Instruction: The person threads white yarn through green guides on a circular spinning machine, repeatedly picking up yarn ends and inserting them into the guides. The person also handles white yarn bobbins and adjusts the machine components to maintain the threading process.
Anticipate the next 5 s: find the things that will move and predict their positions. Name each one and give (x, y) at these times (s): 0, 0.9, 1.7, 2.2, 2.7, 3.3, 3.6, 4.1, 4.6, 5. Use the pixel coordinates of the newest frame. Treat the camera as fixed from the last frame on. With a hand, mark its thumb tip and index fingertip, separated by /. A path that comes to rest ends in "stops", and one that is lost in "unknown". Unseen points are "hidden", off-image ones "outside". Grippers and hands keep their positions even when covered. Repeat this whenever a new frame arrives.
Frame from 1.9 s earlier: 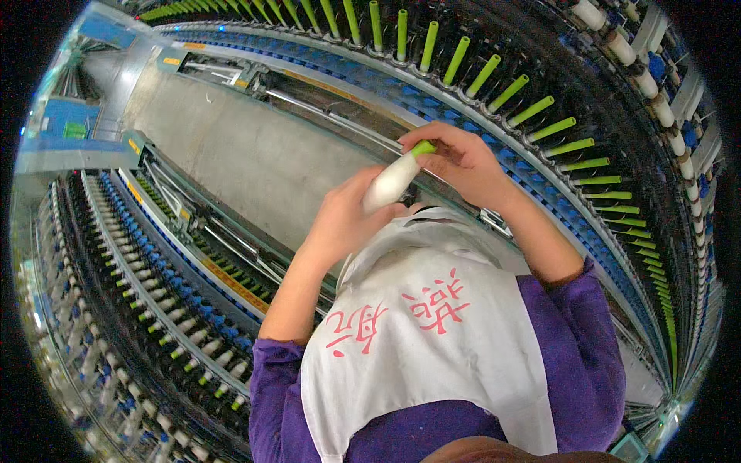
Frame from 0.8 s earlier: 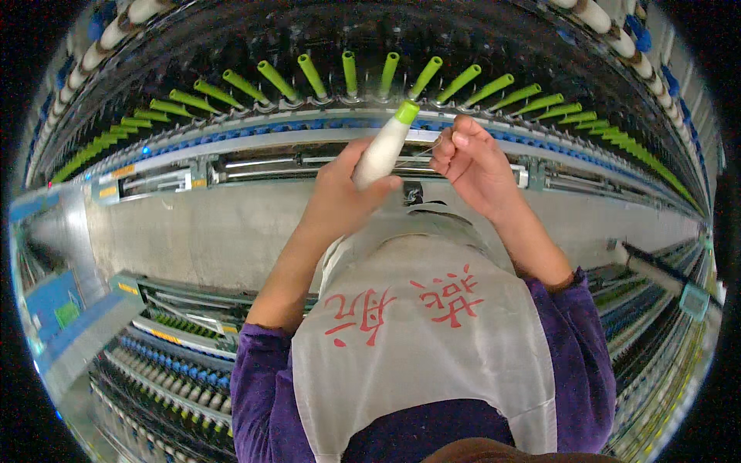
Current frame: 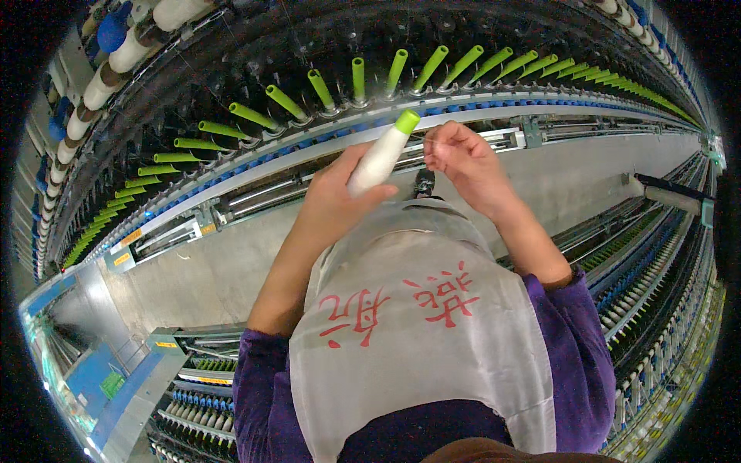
white yarn bobbin with green tip: (382, 155) (559, 257) (553, 254) (520, 265) (503, 268) (500, 263) (525, 248) (580, 233) (597, 209) (589, 199)
left hand: (394, 192)/(375, 150) (564, 268)/(571, 262) (458, 158)/(458, 156) (421, 168)/(421, 168) (404, 165)/(404, 167) (404, 164)/(404, 165) (408, 150)/(407, 151) (401, 105)/(400, 97) (396, 106)/(394, 103) (426, 54)/(423, 53)
right hand: (436, 145)/(435, 148) (456, 80)/(455, 86) (436, 122)/(432, 112) (426, 103)/(416, 83) (414, 104)/(414, 99) (412, 96)/(415, 93) (419, 147)/(416, 136) (522, 88)/(511, 90) (520, 84)/(507, 89) (440, 101)/(433, 101)

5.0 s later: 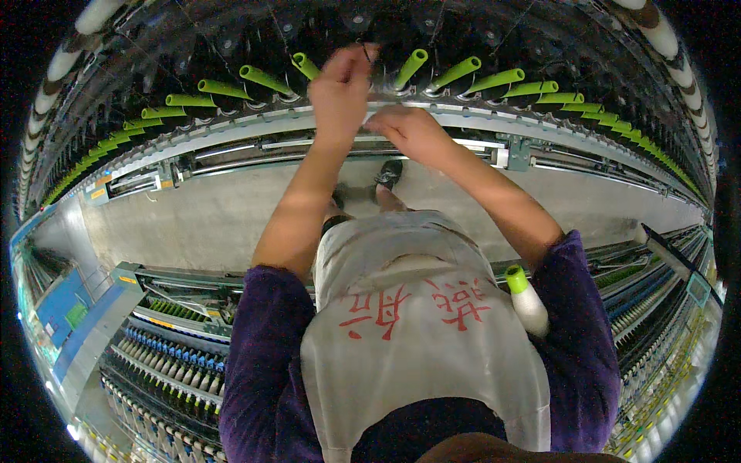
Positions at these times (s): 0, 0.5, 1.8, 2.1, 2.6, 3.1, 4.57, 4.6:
white yarn bobbin with green tip: (527, 302) (570, 300) (535, 312) (530, 310) (521, 304) (517, 381) (489, 345) (482, 351)
left hand: (367, 61)/(367, 58) (356, 139)/(347, 123) (370, 119)/(358, 85) (371, 115)/(358, 85) (377, 117)/(356, 87) (377, 129)/(379, 112) (289, 347)/(303, 343) (290, 346)/(303, 343)
right hand: (376, 125)/(370, 121) (490, 152)/(472, 155) (394, 178)/(389, 178) (376, 159)/(376, 157) (360, 133)/(361, 128) unknown

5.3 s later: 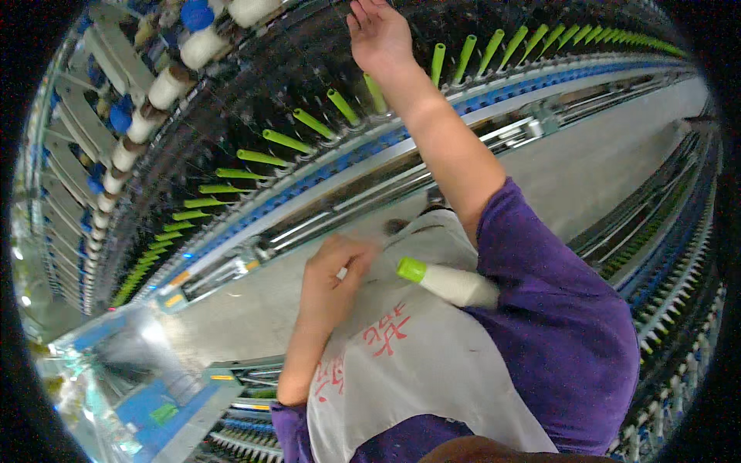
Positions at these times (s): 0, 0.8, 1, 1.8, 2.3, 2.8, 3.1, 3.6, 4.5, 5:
white yarn bobbin with green tip: (449, 284) (377, 285) (386, 279) (401, 273) (426, 267) (505, 241) (516, 167) (328, 274) (177, 307) (205, 365)
left hand: (366, 258)/(372, 251) (324, 284)/(327, 278) (324, 276)/(327, 269) (330, 265)/(335, 257) (345, 263)/(348, 255) (414, 246)/(417, 238) (383, 218)/(385, 209) (238, 349)/(238, 343) (178, 304)/(182, 302) (188, 277)/(193, 273)
right hand: (370, 3)/outside outside outside outside (316, 27)/(322, 25) (374, 134)/(378, 148) (402, 187)/(404, 180) (266, 323)/(258, 317) (161, 292)/(167, 295) (190, 294)/(196, 294)

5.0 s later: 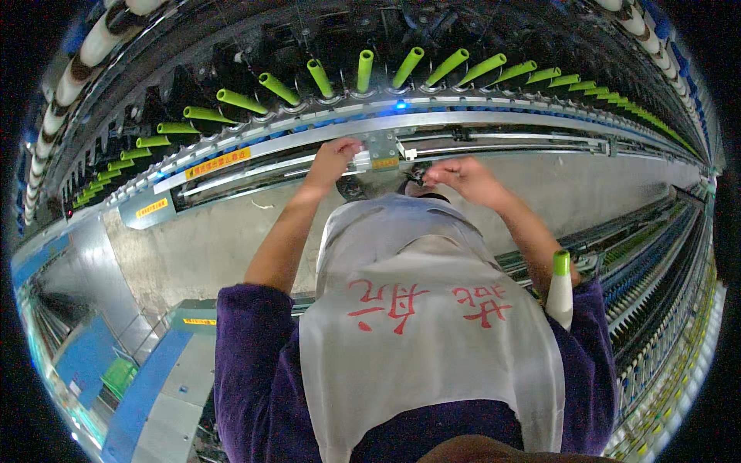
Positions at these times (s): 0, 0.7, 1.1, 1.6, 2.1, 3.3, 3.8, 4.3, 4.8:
white yarn bobbin with green tip: (560, 291) (574, 301) (574, 288) (579, 275) (575, 274) (565, 271) (567, 278) (576, 279) (569, 280)
empty green bobbin tube: (365, 72) (365, 72) (365, 72) (274, 68) (311, 109) (336, 110) (435, 137) (377, 149) (347, 39)
left hand: (357, 147)/(359, 142) (360, 123)/(355, 121) (379, 94)/(357, 76) outside (263, 40)/(294, 38) (340, 17)/(354, 97) (480, 135)/(482, 103) (373, 171)/(375, 149) (370, 36)/(344, 28)
right hand: (433, 176)/(429, 179) (460, 197)/(456, 198) (457, 188)/(453, 187) (446, 151)/(437, 112) (410, 189)/(415, 170) (401, 205)/(417, 201) (414, 158)/(419, 161) (484, 110)/(480, 153) (447, 159)/(455, 187)

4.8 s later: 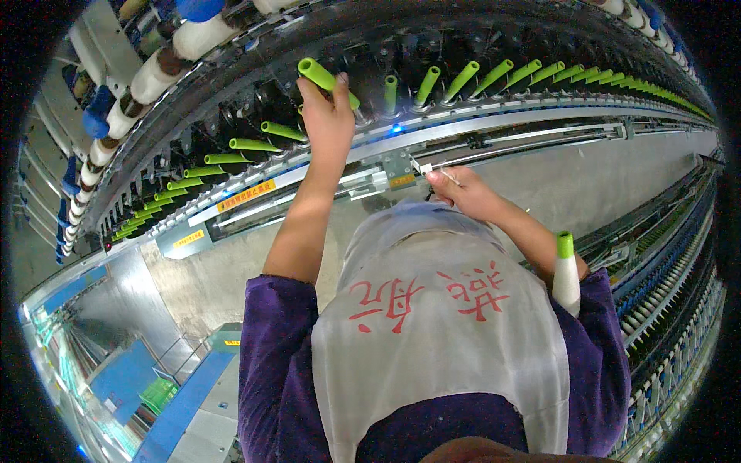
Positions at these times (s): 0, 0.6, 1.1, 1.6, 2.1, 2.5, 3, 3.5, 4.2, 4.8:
white yarn bobbin with green tip: (566, 274) (573, 269) (565, 263) (564, 265) (566, 268) (581, 260) (566, 265) (594, 287) (569, 282) (560, 264)
empty green bobbin tube: (328, 83) (352, 106) stops
left hand: (344, 79)/(323, 75) (379, 136)/(379, 134) outside outside (469, 232)/(472, 223) (391, 196)/(392, 196) (377, 165)/(376, 170) (371, 159)/(374, 165) (477, 240)/(487, 228) (393, 135)/(395, 135)
right hand: (431, 174)/(447, 198) (440, 169)/(458, 192) (416, 178)/(439, 193) (406, 184)/(431, 198) (414, 195)/(417, 199) (468, 191)/(461, 172) (424, 183)/(416, 186) (465, 195)/(461, 200) (420, 191)/(417, 194) (437, 182)/(427, 175)

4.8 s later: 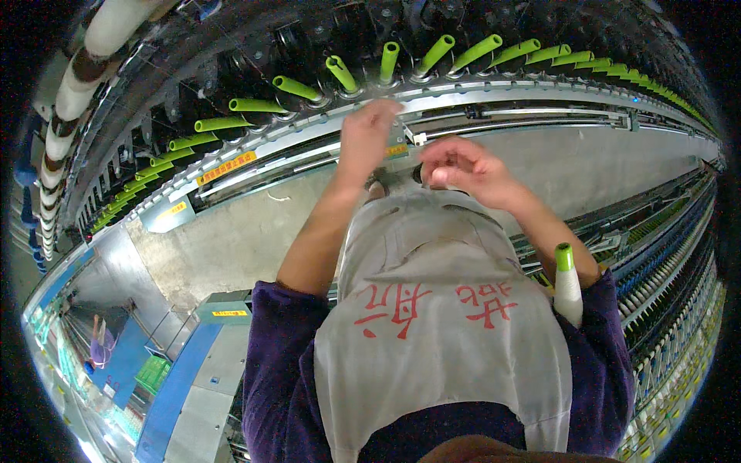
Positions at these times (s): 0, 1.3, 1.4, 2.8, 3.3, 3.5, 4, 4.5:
white yarn bobbin with green tip: (567, 286) (569, 278) (570, 278) (591, 264) (584, 270) (582, 272) (578, 262) (576, 267)
left hand: (388, 110)/(391, 109) (348, 104)/(348, 95) (348, 103)/(349, 95) (353, 101)/(351, 92) (354, 103)/(356, 92) (349, 100)/(350, 90) (356, 109)/(357, 98) (349, 98)/(349, 91)
right hand: (440, 175)/(427, 164) (501, 96)/(490, 102) (501, 93)/(490, 99) (515, 80)/(505, 88) (507, 97)/(498, 103) (505, 91)/(494, 98) (516, 89)/(505, 93) (506, 90)/(494, 94)

